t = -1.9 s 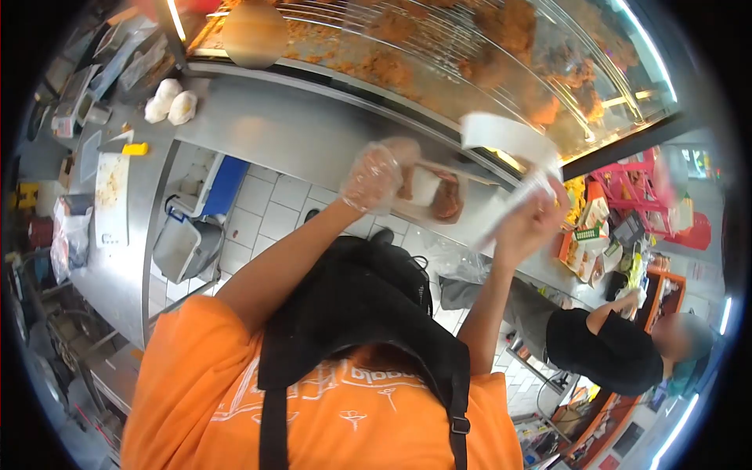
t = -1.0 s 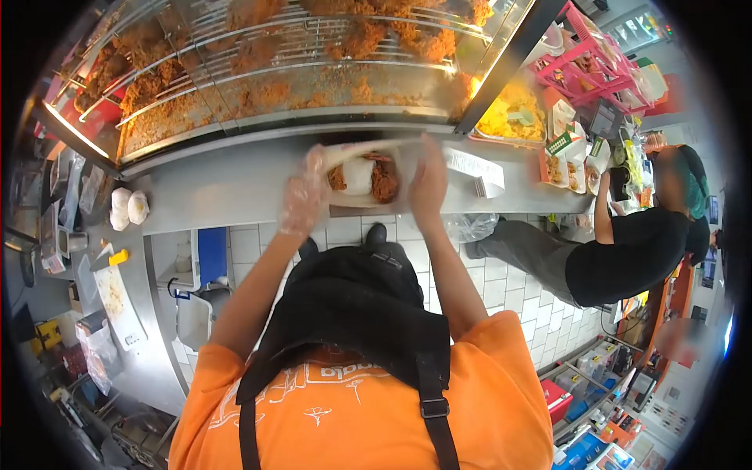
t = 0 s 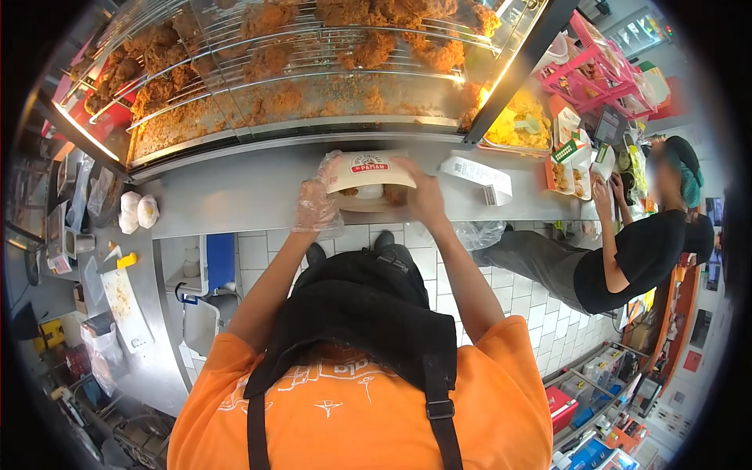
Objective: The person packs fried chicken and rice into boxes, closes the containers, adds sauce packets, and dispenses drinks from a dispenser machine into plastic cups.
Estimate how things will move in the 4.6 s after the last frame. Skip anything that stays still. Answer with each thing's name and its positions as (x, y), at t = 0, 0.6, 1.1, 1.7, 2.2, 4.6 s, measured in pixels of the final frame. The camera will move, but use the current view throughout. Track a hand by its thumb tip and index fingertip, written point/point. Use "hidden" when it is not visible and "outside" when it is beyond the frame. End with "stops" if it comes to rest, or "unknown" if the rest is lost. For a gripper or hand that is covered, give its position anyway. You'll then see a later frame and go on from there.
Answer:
cardboard takeaway meal box: (369, 182) (370, 183) (372, 188) (381, 185) (414, 192) (498, 184)
white paper receipt: (478, 176) (478, 176) (478, 176) (478, 176) (505, 181) (500, 178)
left hand: (332, 189)/(340, 155) (342, 203)/(341, 168) (371, 221)/(376, 174) (381, 215)/(387, 175) (406, 221)/(415, 185) (436, 249)/(446, 199)
right hand: (413, 182)/(395, 155) (404, 194)/(401, 161) (384, 216)/(380, 181) (418, 217)/(411, 189) (523, 189)/(518, 174) outside

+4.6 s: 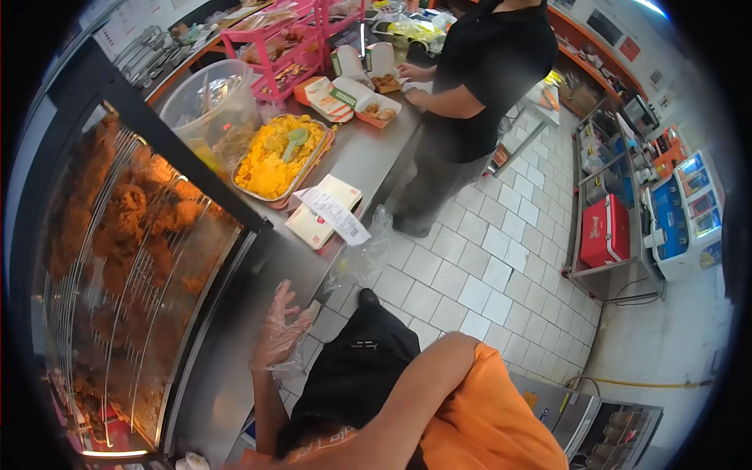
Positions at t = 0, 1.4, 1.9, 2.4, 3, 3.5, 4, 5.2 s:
clear disposable plastic glove: hidden hidden hidden (313, 204) (316, 197) (354, 159) (339, 170) (509, 268)
left hand: (313, 319)/(285, 282) (247, 218)/(295, 185) (253, 200)/(303, 172) (249, 214)/(304, 180) (257, 224)/(287, 186) (299, 244)/(307, 209) (325, 188)/(302, 177) (508, 262)/(506, 254)
right hand: outside (342, 180)/(331, 169) (346, 181)/(345, 177) (344, 158)/(346, 157) (346, 151)/(348, 152) (365, 125)/(367, 125) (338, 159)/(337, 153) (519, 276)/(518, 273)

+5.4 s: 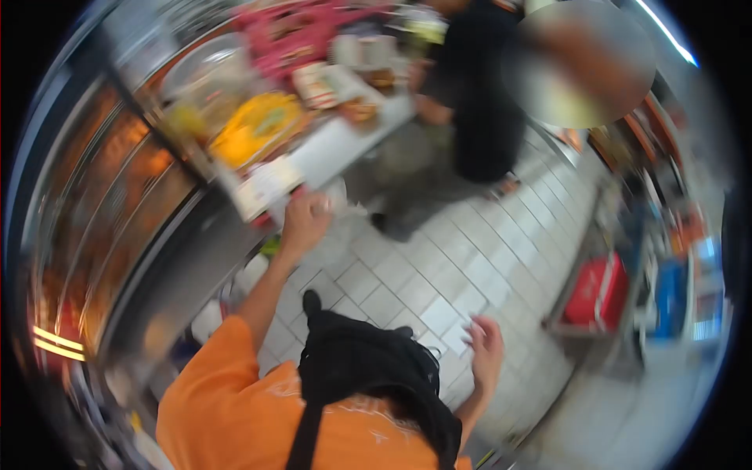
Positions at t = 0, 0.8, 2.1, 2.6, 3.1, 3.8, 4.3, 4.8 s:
white metal tumbler: hidden hidden (649, 317) (651, 307) (659, 210) (674, 200) (668, 256) (663, 262)
left hand: (328, 211)/(322, 201) (215, 159)/(212, 148) (586, 214)/(585, 206) (594, 204)/(593, 202) (653, 215)/(657, 209) (672, 202)/(673, 202) (665, 259)/(669, 252) (659, 260)/(661, 259)
right hand: (474, 328)/(476, 319) (467, 302)/(465, 302) (642, 307)/(645, 329) (651, 295)/(658, 311) (659, 207)/(665, 210) (660, 210)/(661, 216) (637, 192)/(634, 196) (648, 220)/(646, 226)

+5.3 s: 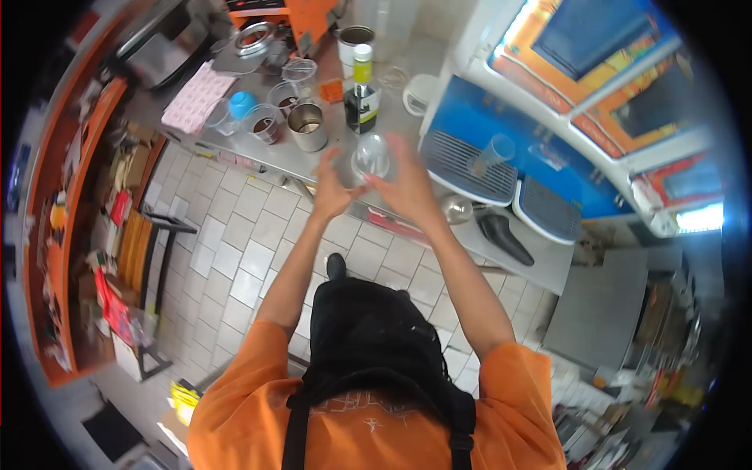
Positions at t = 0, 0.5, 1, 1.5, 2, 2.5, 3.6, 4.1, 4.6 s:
clear plastic cup: (371, 156) (366, 157) (369, 165) (374, 127) (417, 273) (422, 250) (429, 259) hidden hidden
clear conical measuring cup: (492, 154) (492, 154) (492, 154) (492, 154) (492, 154) (503, 155) (628, 252) hidden hidden
left hand: (361, 179)/(333, 145) (381, 182)/(340, 138) (385, 182)/(353, 151) (383, 179)/(354, 146) (385, 287)/(414, 233) (399, 270)/(393, 222) (412, 266)/(397, 232) unknown
right hand: (373, 179)/(389, 145) (360, 158)/(364, 132) (375, 163)/(367, 144) (388, 154)/(390, 111) (406, 299)/(422, 250) (485, 154)/(515, 149) (614, 237)/(643, 251) unknown

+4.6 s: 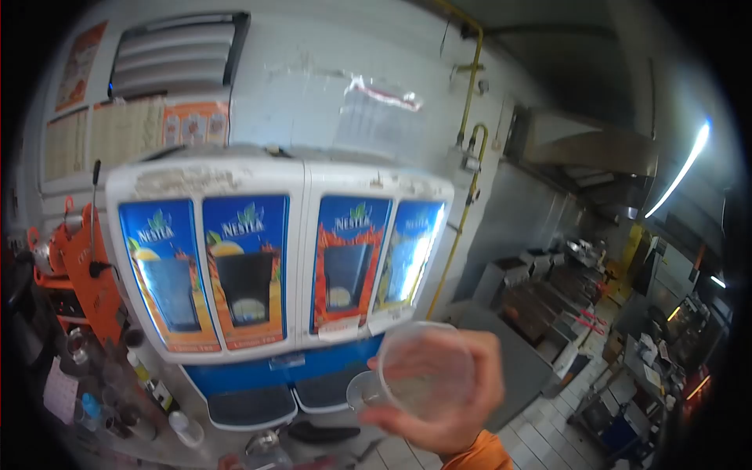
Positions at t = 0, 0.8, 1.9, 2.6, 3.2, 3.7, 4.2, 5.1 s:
clear plastic cup: hidden outside outside outside outside (605, 416) (637, 389) hidden
black handheld scanner: (322, 432) (322, 432) (322, 432) outside outside (608, 457) (663, 412) hidden

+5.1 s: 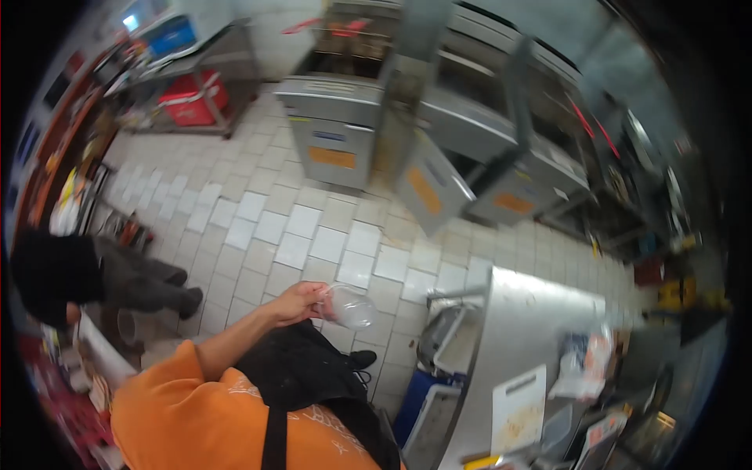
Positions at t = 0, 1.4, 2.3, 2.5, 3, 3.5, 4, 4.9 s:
clear plastic cup: hidden (125, 122) (138, 78) (138, 76) (131, 78) (128, 76) (133, 74) (142, 71)
clear plastic cup: hidden (137, 114) (135, 75) (136, 72) (131, 73) (133, 65) (136, 66) (148, 63)

